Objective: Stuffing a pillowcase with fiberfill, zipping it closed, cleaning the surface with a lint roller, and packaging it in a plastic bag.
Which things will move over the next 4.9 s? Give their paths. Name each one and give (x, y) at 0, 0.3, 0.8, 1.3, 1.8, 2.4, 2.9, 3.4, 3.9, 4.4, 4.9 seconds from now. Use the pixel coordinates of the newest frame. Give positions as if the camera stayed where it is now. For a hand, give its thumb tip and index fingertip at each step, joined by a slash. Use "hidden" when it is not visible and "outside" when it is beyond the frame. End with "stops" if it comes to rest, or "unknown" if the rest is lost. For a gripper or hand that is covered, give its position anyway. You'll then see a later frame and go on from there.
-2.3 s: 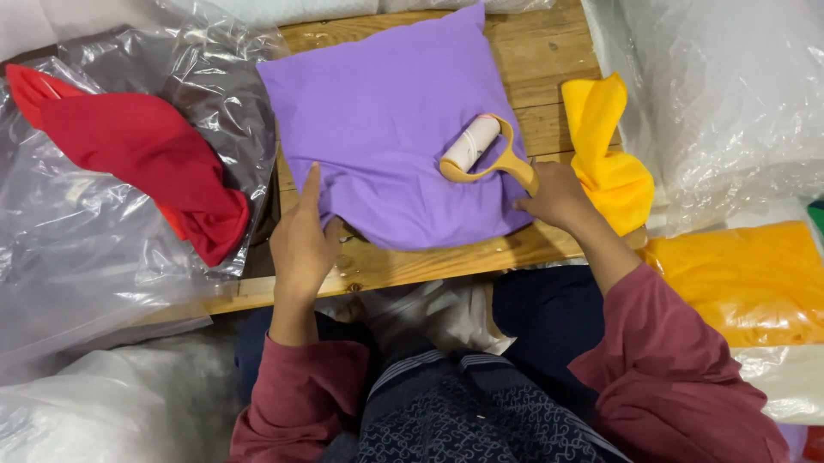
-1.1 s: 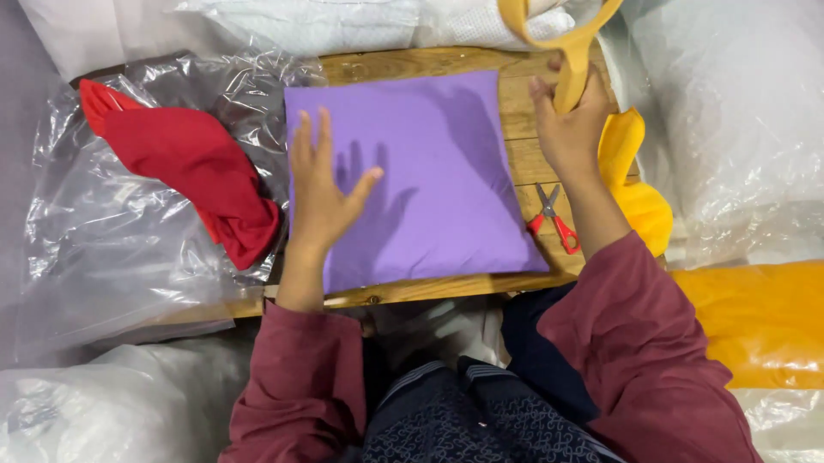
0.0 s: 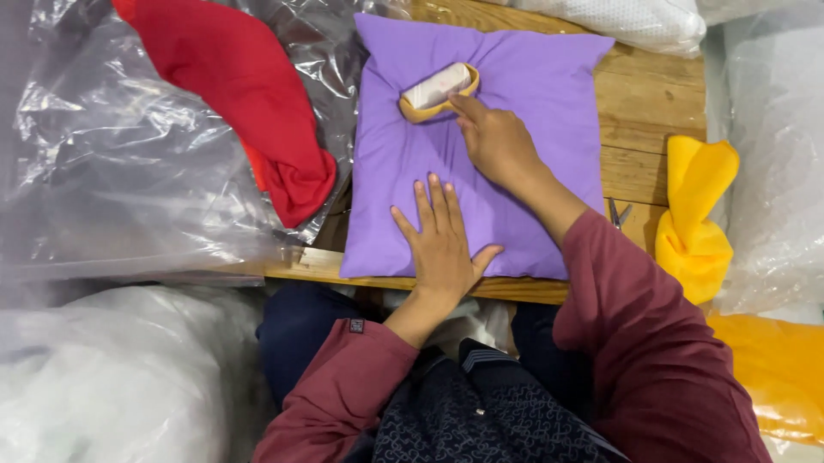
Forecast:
lint roller with yellow handle: (447, 100) (423, 59) (426, 170) (351, 61) (512, 164) (396, 43) (425, 128) (529, 238) (536, 229) (479, 100) (491, 105)
left hand: (499, 252)/(447, 188) (504, 245)/(455, 181) (452, 224)/(372, 182) (452, 230)/(374, 184) (470, 230)/(410, 175) (465, 230)/(421, 179) (356, 204)/(301, 162) (370, 185)/(387, 167) (469, 216)/(435, 167) (502, 249)/(482, 181) (507, 238)/(449, 174)
right hand: (461, 121)/(453, 103) (439, 80)/(431, 56) (451, 189)/(436, 165) (370, 84)/(360, 58) (543, 180)/(528, 154) (413, 62)/(405, 45) (457, 146)/(439, 119) (570, 260)/(551, 233) (573, 249)/(550, 224) (494, 127)/(502, 98) (502, 133)/(509, 104)

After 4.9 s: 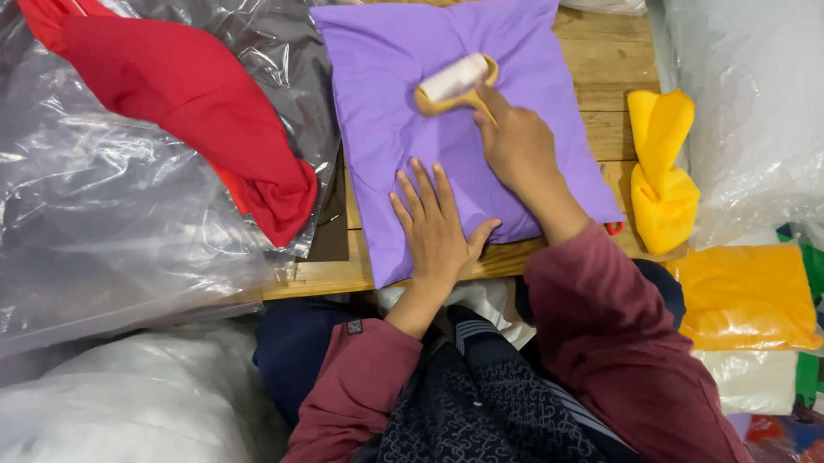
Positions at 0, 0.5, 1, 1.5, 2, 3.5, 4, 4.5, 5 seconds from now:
lint roller with yellow handle: (463, 90) (580, 221) (497, 87) (479, 32) (591, 225) (548, 160) (539, 150) (509, 112) (487, 88)
left hand: (500, 219)/(435, 167) (528, 245)/(510, 179) (508, 220)/(490, 165) (507, 223)/(489, 166) (537, 236)/(518, 184) (520, 251)/(535, 203) (521, 252)/(532, 203) (519, 256)/(531, 202) (516, 257)/(530, 204)
right hand: (479, 117)/(481, 86) (606, 250)/(606, 216) (517, 108)/(518, 86) (494, 48)/(498, 26) (626, 253)/(623, 219) (574, 185)/(555, 163) (566, 160)/(545, 148) (532, 128)/(519, 109) (509, 109)/(501, 88)

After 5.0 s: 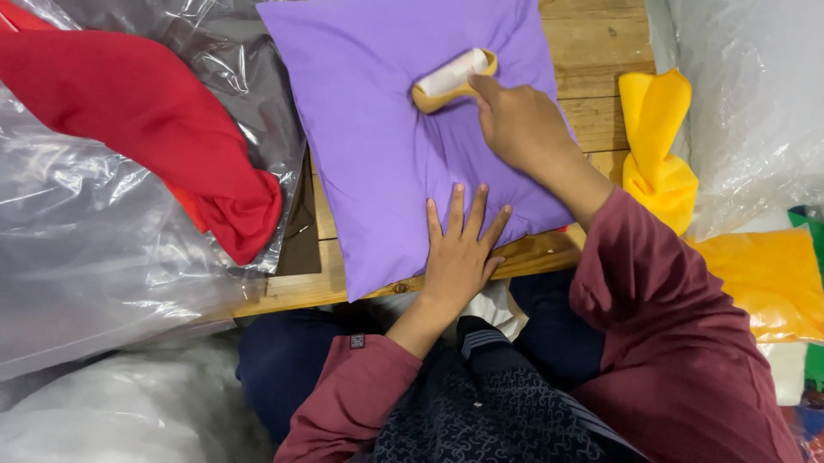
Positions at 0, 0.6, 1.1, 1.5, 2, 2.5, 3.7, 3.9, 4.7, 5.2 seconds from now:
lint roller with yellow handle: (460, 84) (437, 48) (543, 227) (520, 189) (418, 31) (514, 138) (498, 3) (509, 40) (545, 172) (456, 22)
left hand: (500, 261)/(511, 207) (499, 259)/(514, 207) (505, 240)/(491, 195) (507, 244)/(470, 186) (505, 241)/(476, 182) (511, 242)/(480, 185) (510, 236)/(504, 190) (511, 236)/(505, 192) (507, 239)/(475, 185) (506, 238)/(476, 183)
right hand: (484, 105)/(475, 82) (458, 67)/(448, 44) (564, 259)/(550, 222) (541, 219)/(526, 192) (436, 47)/(431, 25) (544, 159)/(528, 136) (512, 26)/(509, 4) (534, 55)/(530, 35) (567, 199)/(554, 173) (477, 34)/(470, 12)

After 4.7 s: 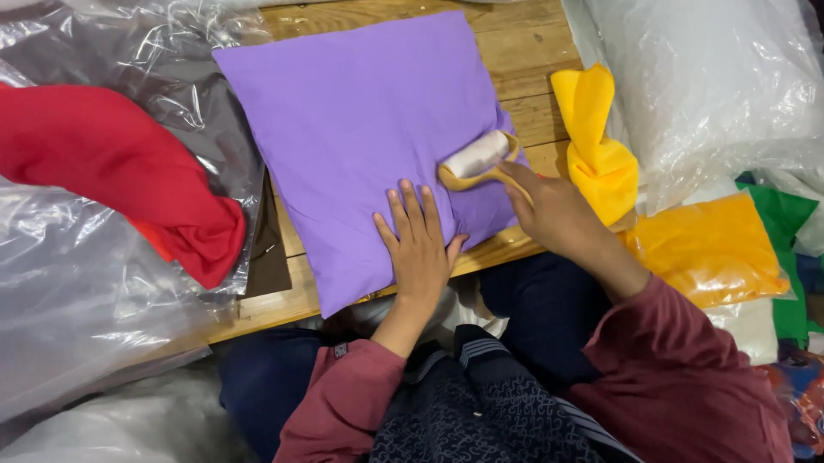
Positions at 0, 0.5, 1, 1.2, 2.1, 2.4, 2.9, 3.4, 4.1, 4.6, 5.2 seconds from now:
purple pillow: (373, 154) (373, 154) (373, 154) (373, 154) (373, 154) (373, 154) (373, 154) (403, 159) (397, 156) (397, 156) (389, 153)
lint roller with yellow handle: (485, 167) (390, 46) (533, 43) (536, 88) (539, 98) stops
clear plastic bag: (174, 105) (174, 105) (174, 105) (174, 105) (188, 148) (190, 139) (173, 105) (119, 116) (345, 122) (350, 114) (198, 148)
left hand: (466, 235)/(426, 188) (466, 235)/(427, 186) (467, 233)/(431, 186) (420, 221)/(392, 182) (199, 207)/(187, 195) (265, 204)/(250, 187) (192, 165)/(187, 173) (46, 181)/(79, 182) (443, 246)/(424, 179) (441, 207)/(419, 202) (95, 221)/(76, 205)
right hand: (510, 189)/(497, 168) (411, 53)/(402, 35) (547, 69)/(559, 47) (550, 108)/(555, 86) (447, 237)/(424, 200) (450, 236)/(422, 199) (453, 237)/(425, 201) (436, 229)/(417, 195) (468, 159)/(460, 122) (447, 182)/(458, 129) (471, 130)/(493, 90)

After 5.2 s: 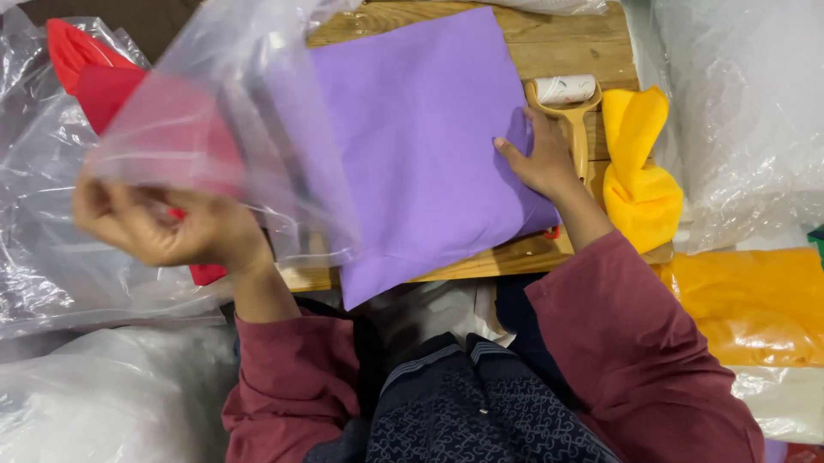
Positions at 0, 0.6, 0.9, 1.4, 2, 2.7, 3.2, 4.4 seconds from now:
purple pillow: (412, 152) (414, 160) (407, 165) (399, 152) (534, 124) (444, 244) (428, 251) (444, 204)
clear plastic bag: (232, 122) (159, 144) (162, 149) (167, 160) (169, 166) (192, 173) (210, 162) (375, 55)
left hand: (136, 172)/(120, 155) (252, 125)/(274, 102) (309, 210)/(293, 148) (319, 172)/(309, 122) (287, 155)/(283, 89) (363, 178)/(366, 127) (361, 185)/(371, 126) (349, 146)/(304, 102)
right hand: (497, 140)/(527, 104) (508, 129)/(482, 100) (416, 158)/(455, 107) (382, 173)/(394, 127) (540, 141)/(541, 122) (468, 261)/(431, 215) (403, 178)/(389, 147) (380, 213)/(400, 140)

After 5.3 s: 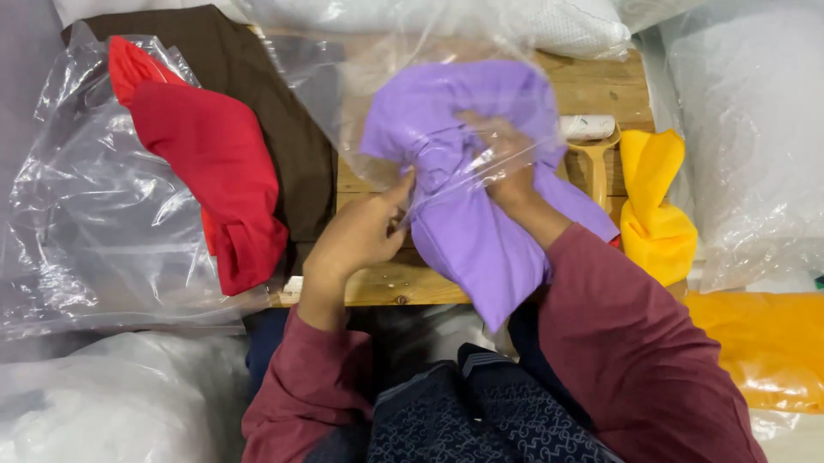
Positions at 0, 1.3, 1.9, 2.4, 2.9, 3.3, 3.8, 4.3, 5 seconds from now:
purple pillow: (476, 174) (424, 189) (452, 197) (455, 179) (450, 145) (452, 142) (434, 133) (424, 161) (434, 89)
clear plastic bag: (431, 90) (386, 124) (436, 106) (432, 109) (438, 97) (468, 89) (436, 86) (429, 116) (431, 127)
left hand: (401, 237)/(421, 172) (505, 225)/(540, 211) (402, 192)/(363, 151) (423, 215)/(433, 169) (372, 181)/(313, 138) (439, 211)/(427, 170) (471, 240)/(459, 231) (438, 237)/(442, 228) (445, 248)/(440, 227)
right hand: (474, 152)/(460, 129) (477, 162)/(485, 147) (450, 238)/(471, 169) (428, 168)/(430, 120) (479, 102)/(471, 76) (500, 84)/(512, 49) (435, 77)/(421, 41) (370, 238)/(402, 162) (380, 122)/(414, 63)

